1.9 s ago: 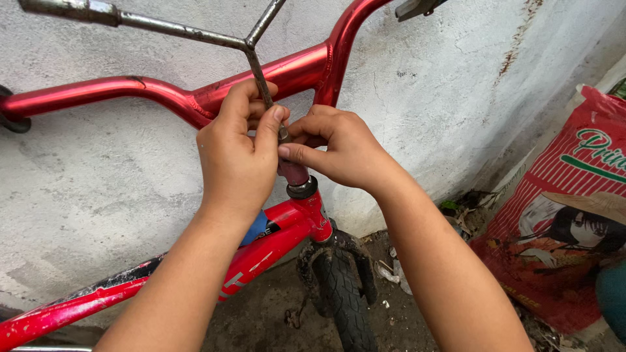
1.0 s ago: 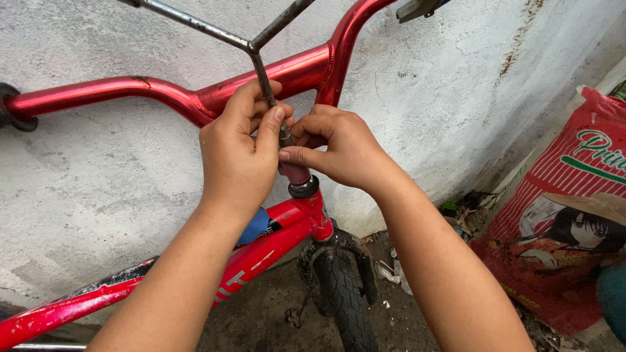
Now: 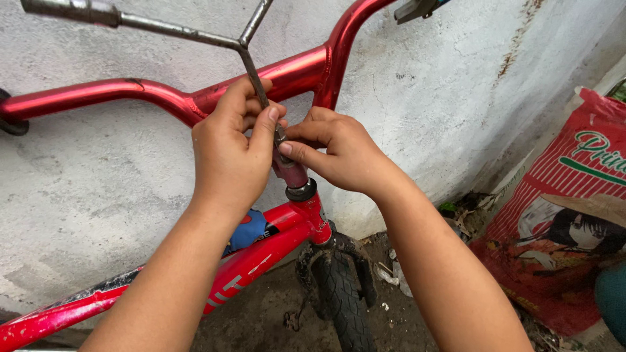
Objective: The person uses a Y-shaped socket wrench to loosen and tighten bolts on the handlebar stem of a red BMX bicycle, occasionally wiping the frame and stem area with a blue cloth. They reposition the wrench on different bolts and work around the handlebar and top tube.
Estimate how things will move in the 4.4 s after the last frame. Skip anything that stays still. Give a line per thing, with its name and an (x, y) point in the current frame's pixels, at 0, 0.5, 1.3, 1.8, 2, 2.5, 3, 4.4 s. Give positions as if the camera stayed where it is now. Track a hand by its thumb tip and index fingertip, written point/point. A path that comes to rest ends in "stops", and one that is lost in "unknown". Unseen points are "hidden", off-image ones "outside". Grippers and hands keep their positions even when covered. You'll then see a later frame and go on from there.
Y-shaped metal socket wrench: (242, 45) (243, 47) (228, 35) (239, 43) (239, 41) (246, 43) (239, 49) (244, 45)
left hand: (273, 109)/(267, 83) (271, 111)/(274, 83) (266, 98)/(261, 79) (269, 106)/(265, 85) stops
right hand: (285, 152)/(284, 139) (281, 158)/(298, 147) (295, 121)/(289, 140) (293, 127)/(285, 135) (288, 139)/(288, 141) (282, 157)/(296, 148) (284, 154)/(291, 143) (284, 159)/(289, 145)

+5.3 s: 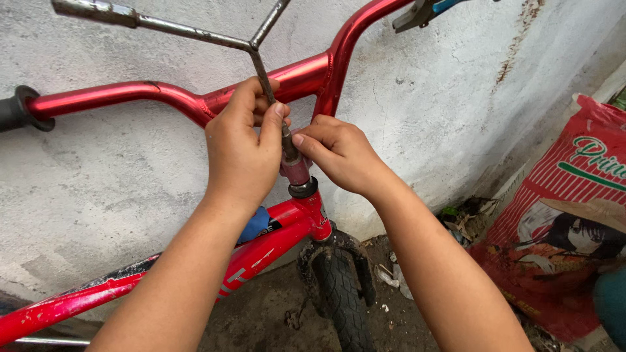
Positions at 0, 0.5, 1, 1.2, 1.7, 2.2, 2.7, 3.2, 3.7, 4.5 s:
Y-shaped metal socket wrench: (252, 48) (250, 52) (256, 55) (255, 56) (270, 54) (263, 50) (271, 53) (250, 58) (247, 66) (232, 71)
left hand: (279, 104)/(277, 86) (276, 108)/(274, 89) (279, 117)/(275, 91) (281, 119)/(275, 92) (283, 123)/(278, 89) (284, 117)/(280, 84) (286, 118)/(280, 83) (274, 133)/(266, 104) (265, 147)/(262, 129) (262, 107)/(260, 99)
right hand: (296, 142)/(295, 145) (297, 145)/(294, 146) (290, 153)/(290, 142) (289, 155)/(293, 142) (291, 155)/(289, 141) (302, 145)/(294, 134) (293, 148)/(290, 127) (278, 143)/(272, 125) (277, 147)/(280, 130) (274, 151)/(283, 127)

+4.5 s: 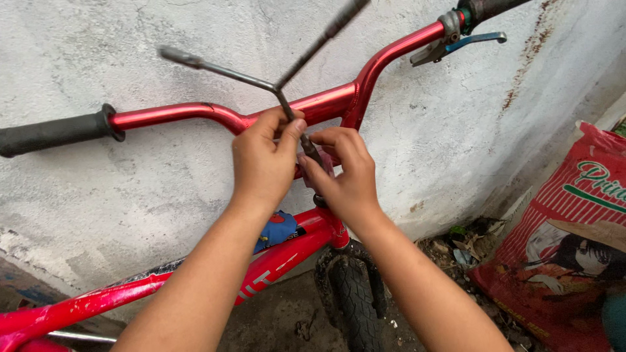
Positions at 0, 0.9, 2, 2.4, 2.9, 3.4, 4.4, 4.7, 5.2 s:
Y-shaped metal socket wrench: (277, 90) (250, 60) (242, 51) (253, 63) (251, 85) (245, 92) (205, 128) (206, 149) (213, 180)
blue patterned cloth: (276, 230) (259, 223) (302, 102) (331, 93) (383, 49) (387, 44) (269, 104) (277, 109) (315, 101)
left hand: (300, 120)/(297, 114) (271, 100)/(275, 95) (262, 92)/(264, 85) (271, 102)/(273, 95) (268, 122)/(270, 113) (262, 129)/(265, 118) (224, 165)/(232, 149) (227, 182)/(234, 165) (234, 210)/(241, 191)
right hand: (306, 158)/(316, 137) (272, 225)/(258, 205) (311, 133)/(296, 92) (347, 115)/(334, 78) (390, 69)/(389, 27) (386, 67)/(391, 27) (265, 132)/(243, 100) (289, 136)/(261, 105) (331, 122)/(308, 91)

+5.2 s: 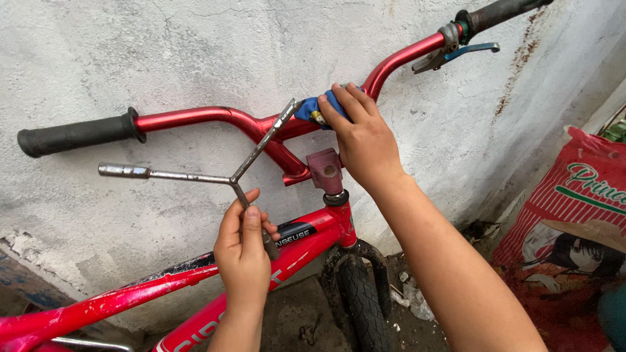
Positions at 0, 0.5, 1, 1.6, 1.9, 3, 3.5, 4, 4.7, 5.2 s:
Y-shaped metal socket wrench: (233, 181) (231, 198) (214, 201) (197, 201) (188, 202) (198, 201) (214, 202) (213, 203) (196, 207) (198, 207)
blue patterned cloth: (324, 108) (326, 126) (280, 113) (220, 118) (183, 115) (321, 98) (361, 78) (397, 52) (276, 111) (271, 113)
left hand: (254, 209)/(258, 191) (252, 226)/(257, 207) (236, 227)/(243, 208) (221, 227)/(228, 208) (214, 228)/(221, 207) (223, 227)/(231, 206) (236, 230)/(244, 210) (235, 231)/(244, 211) (220, 234)/(230, 214) (221, 234)/(233, 214)
right hand: (341, 127)/(320, 98) (344, 143)/(325, 119) (284, 139)/(274, 105) (230, 134)/(207, 102) (202, 134)/(163, 103) (325, 118)/(325, 85) (372, 90)/(362, 62) (399, 78)/(395, 36) (273, 132)/(260, 104) (274, 134)/(259, 105)

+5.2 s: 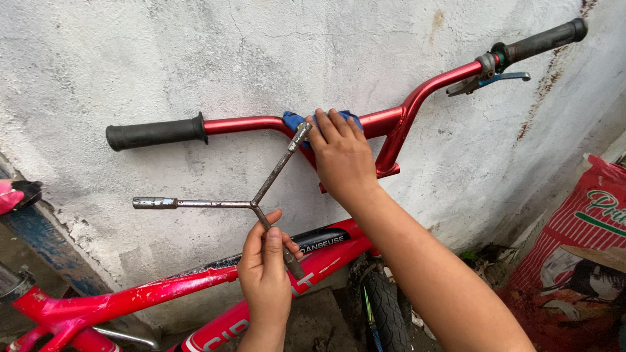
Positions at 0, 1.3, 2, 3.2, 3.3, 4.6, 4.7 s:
Y-shaped metal socket wrench: (253, 204) (263, 204) (252, 205) (237, 210) (236, 210) (286, 203) (295, 193)
blue patterned cloth: (321, 124) (338, 122) (278, 117) (277, 211) (279, 215) (307, 240) (308, 236)
left hand: (274, 231)/(282, 214) (286, 229)/(293, 214) (275, 229)/(281, 212) (264, 231)/(266, 215) (264, 230)/(265, 217) (300, 231)/(299, 214) (306, 238)/(301, 217)
right hand: (322, 143)/(311, 117) (342, 138)/(335, 114) (293, 137)/(276, 107) (295, 225)/(275, 204) (295, 233)/(275, 212) (309, 231)/(306, 219) (314, 222)/(310, 215)

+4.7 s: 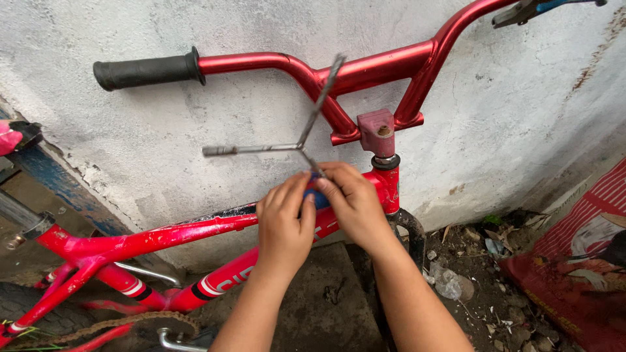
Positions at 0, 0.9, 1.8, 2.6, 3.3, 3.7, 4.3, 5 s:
Y-shaped metal socket wrench: (299, 147) (335, 126) (334, 124) (336, 128) (334, 126) (335, 126) (329, 128) (326, 129)
blue patterned cloth: (313, 196) (311, 189) (231, 205) (304, 189) (252, 202) (220, 206) (267, 197) (267, 193)
left hand: (310, 197)/(306, 174) (335, 205)/(336, 176) (257, 212)/(252, 188) (332, 207)/(329, 169) (276, 214)/(271, 184) (248, 211)/(229, 184) (289, 211)/(280, 178) (283, 201)/(275, 177)
right hand: (320, 181)/(316, 173) (342, 162)/(331, 161) (337, 160)/(323, 163) (338, 163)/(325, 164) (337, 161)/(324, 162) (337, 160)/(323, 163) (333, 161)/(321, 162) (331, 162)/(320, 163)

